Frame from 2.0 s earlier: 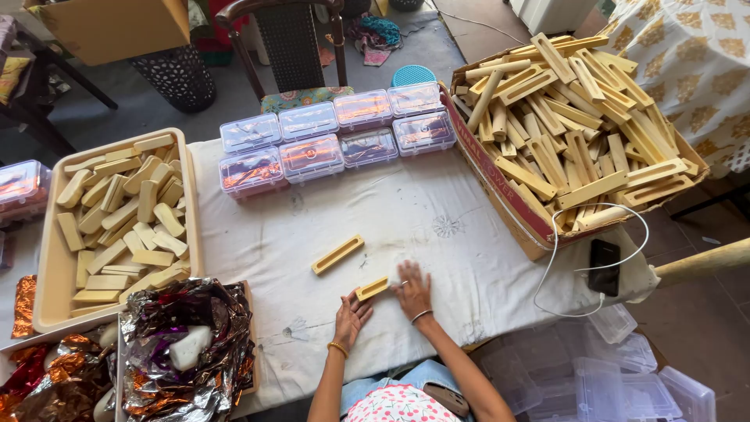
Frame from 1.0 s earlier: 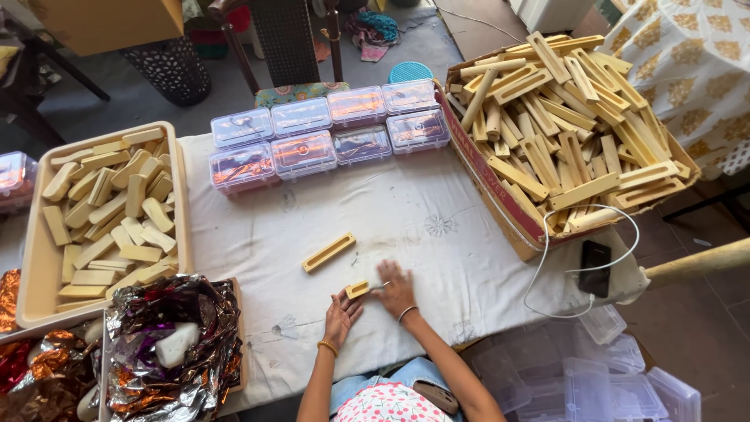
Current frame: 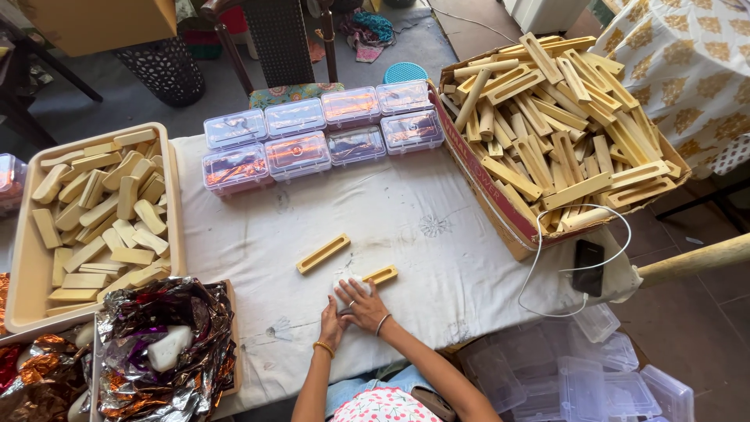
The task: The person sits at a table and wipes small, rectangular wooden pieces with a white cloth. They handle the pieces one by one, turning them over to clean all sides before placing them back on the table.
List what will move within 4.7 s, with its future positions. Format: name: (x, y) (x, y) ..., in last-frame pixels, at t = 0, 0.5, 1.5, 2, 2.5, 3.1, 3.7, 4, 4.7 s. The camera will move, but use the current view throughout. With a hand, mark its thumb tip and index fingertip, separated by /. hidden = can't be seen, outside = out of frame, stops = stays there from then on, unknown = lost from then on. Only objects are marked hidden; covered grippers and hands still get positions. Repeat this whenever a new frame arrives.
slotted wooden piece: (375, 278) (362, 285) (368, 278) (368, 277) (358, 277) (364, 268) (366, 261) (372, 260) (372, 267)
white wiping cloth: (349, 293) (377, 278) (368, 270) (381, 275) (366, 275) (380, 264) (380, 262) (377, 260) (383, 268)
left hand: (330, 292)/(347, 292) (347, 288)/(348, 284) (366, 286)/(359, 272) (362, 289)/(354, 280) (352, 287)/(346, 277) (353, 279)/(347, 259) (371, 282)/(352, 250) (381, 286)/(357, 248) (379, 292)/(360, 252)
right hand: (339, 319)/(335, 286) (384, 276)/(375, 265) (377, 281)/(375, 270) (379, 277)/(373, 267) (367, 278)/(362, 268) (380, 268)/(376, 258) (377, 265)/(375, 256) (372, 259)/(369, 248) (379, 268)/(377, 259)

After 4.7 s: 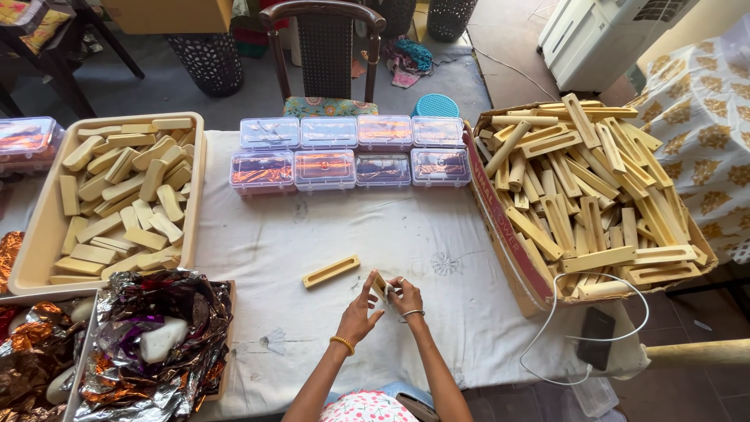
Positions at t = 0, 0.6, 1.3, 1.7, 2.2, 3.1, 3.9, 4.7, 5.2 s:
slotted wooden piece: (381, 287) (375, 287) (362, 286) (360, 286) (358, 287) (355, 281) (355, 284) (360, 284) (358, 295)
white wiping cloth: (391, 291) (391, 288) (374, 291) (372, 294) (369, 294) (361, 286) (367, 291) (369, 296) (365, 319)
left hand: (385, 314)/(373, 271) (374, 298)/(364, 275) (350, 289)/(351, 274) (353, 290)/(352, 270) (354, 285)/(351, 269) (354, 282)/(347, 260) (345, 277)/(352, 264) (351, 282)/(357, 271) (341, 287)/(354, 274)
right hand: (387, 289)/(387, 280) (392, 289)/(393, 283) (374, 296)/(368, 281) (372, 296)/(369, 284) (368, 294)/(366, 280) (359, 283)/(358, 267) (366, 291)/(363, 277) (368, 291)/(368, 280) (367, 307)/(366, 297)

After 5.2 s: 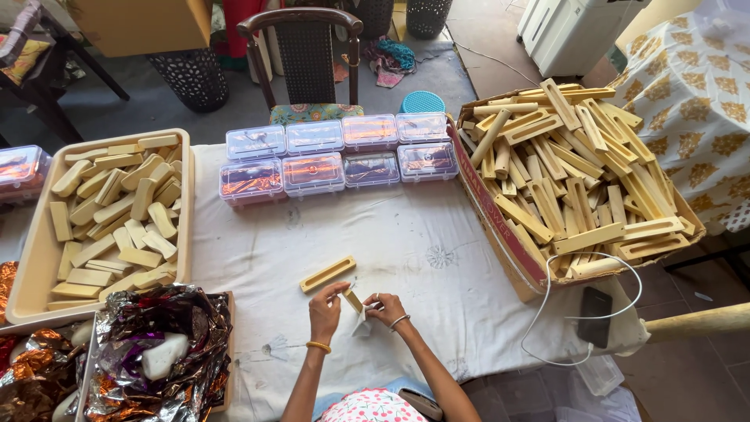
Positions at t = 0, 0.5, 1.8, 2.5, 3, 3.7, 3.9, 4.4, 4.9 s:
slotted wooden piece: (354, 301) (352, 304) (351, 291) (341, 295) (334, 303) (349, 297) (351, 297) (335, 309) (333, 306)
white wiping cloth: (363, 325) (363, 327) (335, 307) (321, 308) (351, 295) (340, 307) (337, 310) (345, 295) (339, 299)
left hand: (336, 295)/(347, 281) (343, 289)/(342, 280) (324, 306)/(324, 297) (315, 305)/(316, 297) (317, 310)/(316, 304) (323, 312)/(321, 304) (327, 313)/(326, 305) (324, 314)/(322, 307) (321, 313)/(319, 305)
right hand: (365, 312)/(363, 302) (364, 310)/(365, 302) (337, 314)/(335, 304) (322, 318)/(323, 301) (351, 308)/(347, 289) (342, 321)/(339, 300) (338, 320)/(338, 305) (348, 307)/(344, 298) (334, 315)/(335, 302)

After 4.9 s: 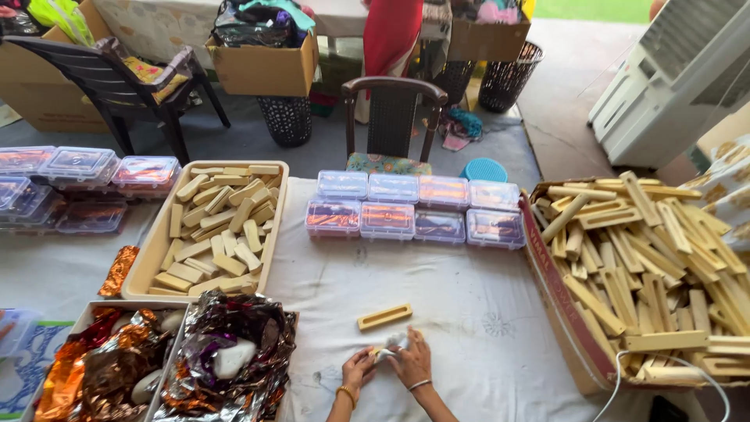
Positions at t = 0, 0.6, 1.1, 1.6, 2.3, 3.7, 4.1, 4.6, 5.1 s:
slotted wooden piece: (386, 349) (389, 351) (398, 345) (389, 349) (389, 348) (395, 346) (391, 352) (391, 348) (403, 344)
white wiping cloth: (396, 343) (409, 341) (380, 348) (408, 338) (407, 340) (387, 351) (405, 345) (410, 340) (383, 347)
right hand: (388, 358)/(391, 346) (407, 353)/(404, 339) (383, 359)/(381, 350) (401, 350)/(404, 339) (395, 354)/(401, 339) (392, 359)/(387, 349) (406, 355)/(403, 345) (408, 346)/(409, 340) (383, 356)/(380, 352)

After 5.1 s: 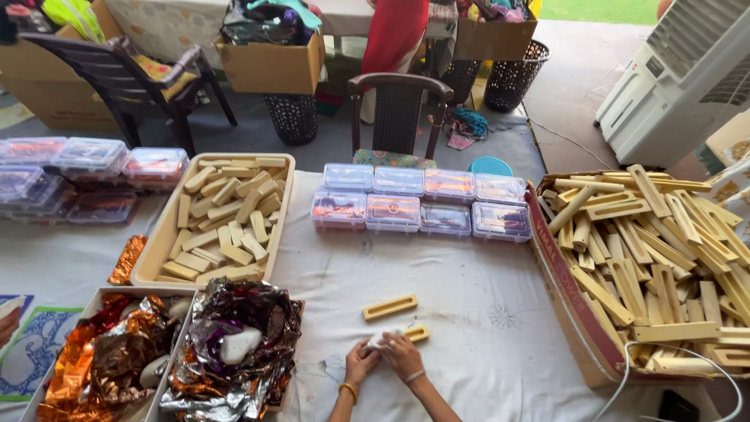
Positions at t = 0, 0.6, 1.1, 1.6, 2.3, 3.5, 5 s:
slotted wooden piece: (403, 338) (399, 344) (392, 336) (394, 333) (406, 337) (402, 340) (388, 341)
white wiping cloth: (382, 340) (393, 339) (407, 336) (399, 334) (413, 338) (410, 338) (397, 335)
left hand: (379, 349)/(375, 335) (376, 353)/(373, 342) (381, 339)/(376, 321) (385, 338)/(387, 326) (402, 340)/(406, 331) (395, 330)/(393, 328) (390, 335)/(389, 332)
right hand: (382, 349)/(379, 344) (393, 348)/(391, 341) (414, 340)/(411, 327) (406, 340)/(404, 326) (414, 346)/(414, 337) (413, 343)/(413, 334) (400, 339)/(399, 324)

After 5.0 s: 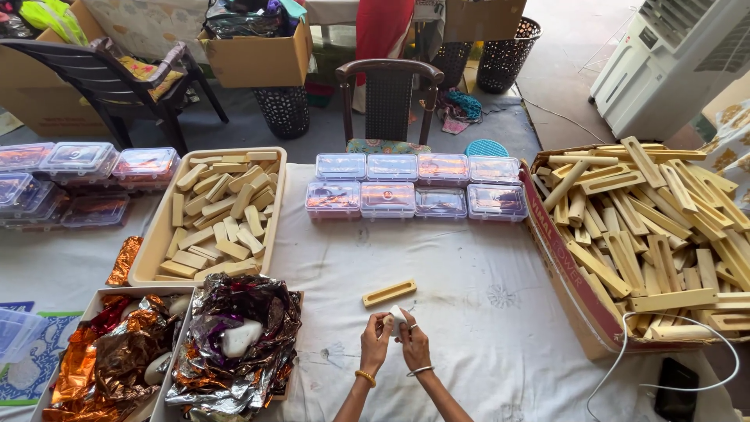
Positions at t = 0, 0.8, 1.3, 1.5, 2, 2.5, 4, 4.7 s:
slotted wooden piece: (389, 324) (397, 320) (397, 321) (397, 330) (398, 327) (391, 323) (422, 295) (419, 302)
white wiping cloth: (397, 318) (390, 325) (389, 337) (414, 314) (408, 320) (413, 317) (408, 313) (405, 319)
left hand: (391, 318)/(390, 315) (377, 323)/(373, 316) (379, 332)/(381, 328) (382, 330)/(385, 328) (383, 328)/(385, 325) (379, 331)/(384, 327) (407, 327)/(408, 320) (413, 336)/(407, 320)
right hand: (401, 322)/(399, 307) (395, 329)/(392, 319) (386, 340)/(388, 332) (406, 321)/(411, 311) (402, 327)/(408, 313) (428, 310)/(430, 315) (414, 313)/(432, 301) (414, 316)/(419, 309)

